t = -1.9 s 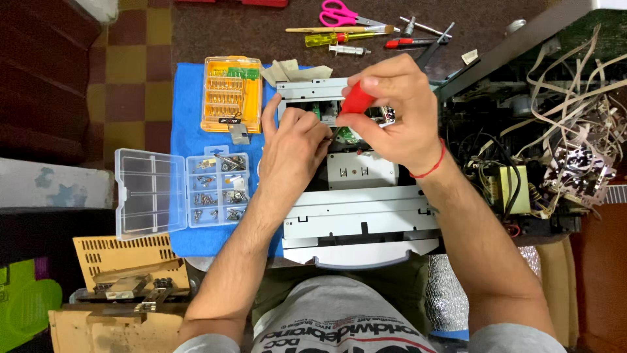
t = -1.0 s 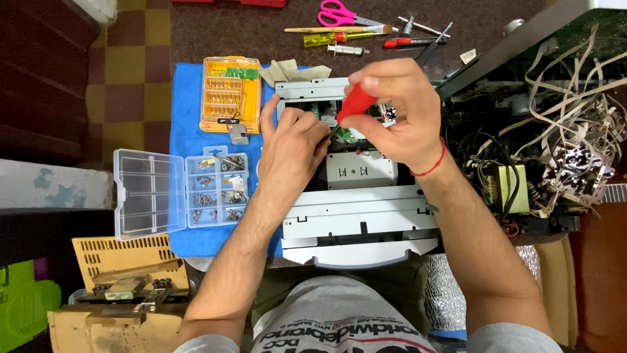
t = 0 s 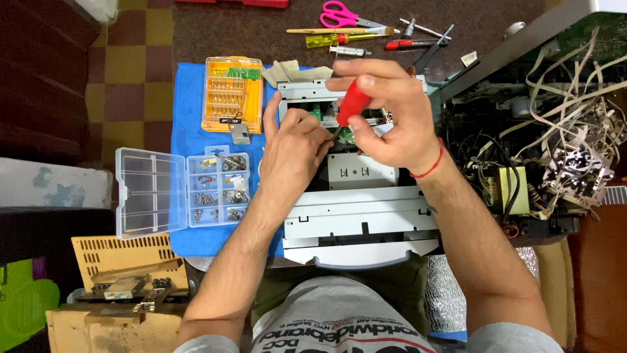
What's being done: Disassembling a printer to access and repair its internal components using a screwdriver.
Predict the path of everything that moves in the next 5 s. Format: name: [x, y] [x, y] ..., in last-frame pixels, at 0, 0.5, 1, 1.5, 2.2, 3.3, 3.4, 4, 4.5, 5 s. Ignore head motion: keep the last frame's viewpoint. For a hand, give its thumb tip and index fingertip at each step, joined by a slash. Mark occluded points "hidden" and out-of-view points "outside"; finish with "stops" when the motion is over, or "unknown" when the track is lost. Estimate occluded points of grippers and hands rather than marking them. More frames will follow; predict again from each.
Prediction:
red-handled screwdriver: [350, 108] [356, 110] [356, 108] [350, 107] [348, 106] [349, 112] [350, 111] [380, 100] [383, 135] [394, 146]
thin beige cable: hidden hidden hidden hidden hidden hidden hidden hidden [272, 144] [306, 126]
left hand: [333, 140]/[328, 139] [324, 135]/[319, 131] [325, 153]/[325, 146] [323, 152]/[326, 147] [327, 148]/[324, 144] [327, 145]/[322, 138] [327, 145]/[322, 138] [329, 142]/[326, 140] [303, 133]/[300, 132] [299, 126]/[298, 128]
right hand: [351, 113]/[359, 82] [363, 114]/[372, 97] [352, 116]/[375, 88] [348, 115]/[361, 81] [345, 118]/[355, 75] [340, 121]/[358, 85] [342, 121]/[363, 84] [378, 104]/[421, 65] [384, 147]/[437, 119] [403, 156]/[441, 134]

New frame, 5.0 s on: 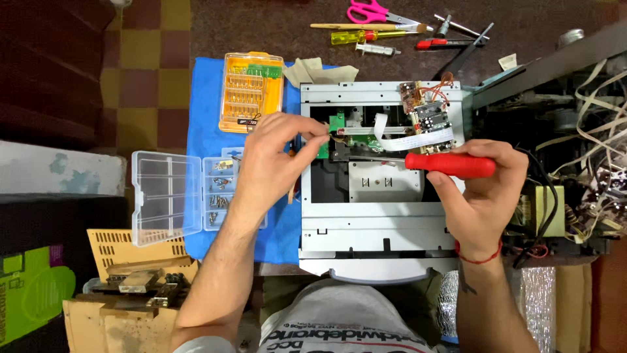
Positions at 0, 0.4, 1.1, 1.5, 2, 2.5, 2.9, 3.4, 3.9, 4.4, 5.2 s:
red-handled screwdriver: [425, 162] [426, 160] [391, 148] [410, 146] [431, 148] [448, 139] [446, 141] [443, 153] [446, 166] [445, 160] [411, 142]
white flat ribbon cable: [404, 143] [404, 143] [404, 143] [404, 143] [404, 143] [404, 143] [404, 143] [404, 143] [413, 130] [405, 135] [398, 144]
thin beige cable: [330, 134] [322, 132] [317, 121] [319, 123] [324, 126] stops
left hand: [324, 136]/[323, 139] [312, 128]/[312, 131] [302, 128]/[303, 126] [302, 125]/[303, 124] [315, 131]/[317, 134] [336, 140]/[331, 145] [333, 140]/[328, 146] [334, 139]/[332, 144] stops
right hand: [434, 173]/[480, 153] [439, 169]/[480, 151] [396, 171]/[411, 148] [417, 165]/[438, 141] [439, 163]/[469, 143] [460, 155]/[491, 138] [457, 157]/[487, 141] [456, 166]/[486, 152] [462, 173]/[496, 164] [460, 175]/[501, 168] [415, 159]/[429, 143]

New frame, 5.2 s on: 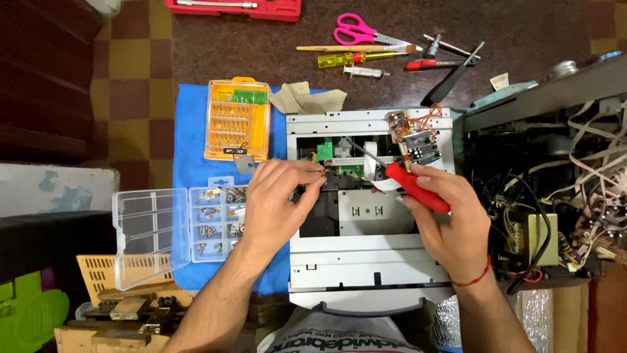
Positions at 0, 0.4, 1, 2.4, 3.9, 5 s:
red-handled screwdriver: [400, 176] [400, 185] [404, 192] [437, 200] [467, 205] [480, 195]
white flat ribbon cable: [382, 184] [382, 184] [382, 184] [382, 184] [382, 184] [408, 149]
left hand: [321, 177]/[321, 178] [323, 184]/[322, 187] [319, 183]/[317, 186] [318, 178]/[320, 177] [331, 188]/[339, 188] [329, 187]/[337, 183]
right hand: [404, 194]/[417, 179] [412, 205]/[431, 190] [414, 209]/[441, 198] [462, 210]/[481, 194] [512, 221]/[503, 195] [512, 234]/[520, 205]

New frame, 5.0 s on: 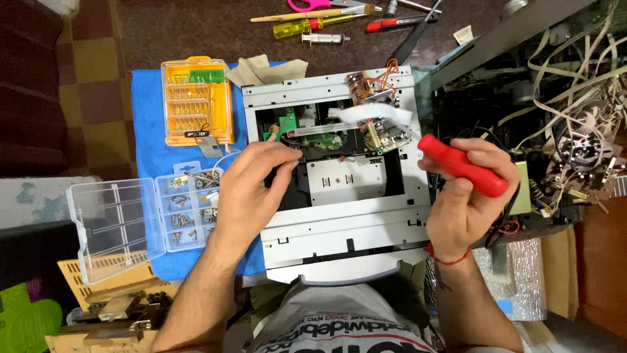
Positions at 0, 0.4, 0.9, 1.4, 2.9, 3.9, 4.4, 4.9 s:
red-handled screwdriver: [438, 151] [432, 154] [439, 163] [441, 144] [450, 145] [411, 133] [376, 119] [379, 118]
white flat ribbon cable: [364, 113] [365, 128] [365, 127] [378, 109] [367, 120] [361, 126] [348, 125] [348, 127]
small circuit board with orange wires: [378, 108] [380, 109] [386, 115] [389, 125] [365, 107] stops
left hand: [291, 161]/[298, 156] [293, 163]/[299, 160] [307, 158]/[314, 159] [321, 143]/[333, 143] [337, 145]/[344, 142] [338, 146]/[341, 143] [338, 141]/[335, 141] [337, 142]/[337, 136]
right hand: [469, 184]/[478, 156] [465, 180]/[470, 152] [472, 188]/[479, 164] [466, 164]/[472, 140] [485, 157]/[487, 130] [400, 143]/[433, 80] [371, 126]/[390, 87] [353, 132]/[391, 89]

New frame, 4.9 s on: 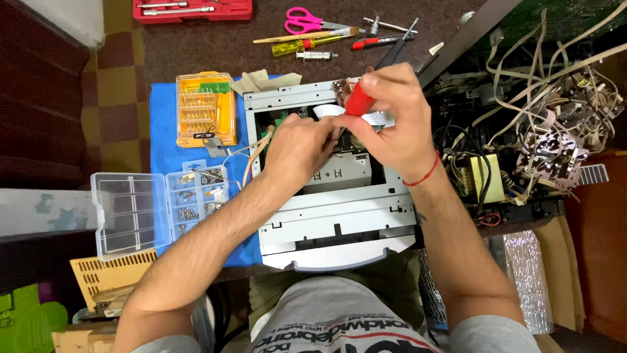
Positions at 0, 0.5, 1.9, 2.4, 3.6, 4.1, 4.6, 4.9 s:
red-handled screwdriver: [357, 104] [353, 105] [357, 112] [357, 112] [357, 100] [358, 104] [382, 97] [400, 109]
white flat ribbon cable: [331, 110] [331, 110] [331, 110] [331, 110] [331, 110] [331, 110] [331, 110] [344, 115]
right hand: [337, 119]/[363, 77] [338, 118]/[359, 80] [339, 122]/[364, 94] [339, 124]/[364, 89] [349, 114]/[362, 71] [343, 115]/[371, 76] [375, 100]/[417, 57] [392, 116]/[442, 70]

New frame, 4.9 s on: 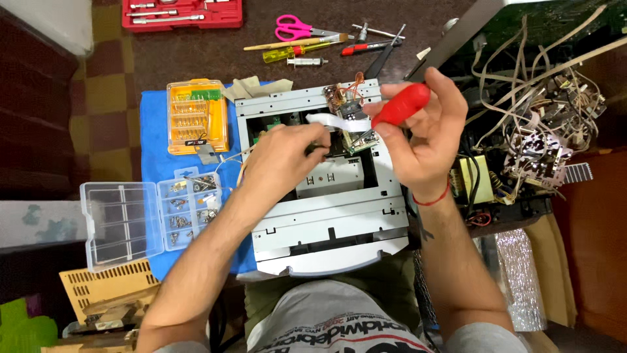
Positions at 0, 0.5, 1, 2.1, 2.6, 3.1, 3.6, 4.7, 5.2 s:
red-handled screwdriver: [390, 114] [391, 135] [381, 119] [382, 107] [374, 115] [369, 142] [369, 135] [389, 132] [403, 149]
white flat ribbon cable: [335, 121] [333, 136] [333, 100] [330, 101] [329, 112] [331, 139] stops
left hand: [321, 153]/[321, 146] [296, 144]/[301, 135] [293, 141]/[293, 134] [290, 144]/[288, 140] [284, 137]/[283, 141] [270, 127]/[270, 128] [276, 131]/[272, 122] [282, 131]/[278, 130] [291, 141]/[287, 140]
right hand: [382, 121]/[429, 76] [379, 145]/[412, 106] [372, 128]/[407, 114] [387, 113]/[422, 103] [376, 124]/[414, 107] [373, 160]/[408, 129] [372, 153]/[406, 128] [400, 149]/[428, 133] [411, 168]/[437, 142]

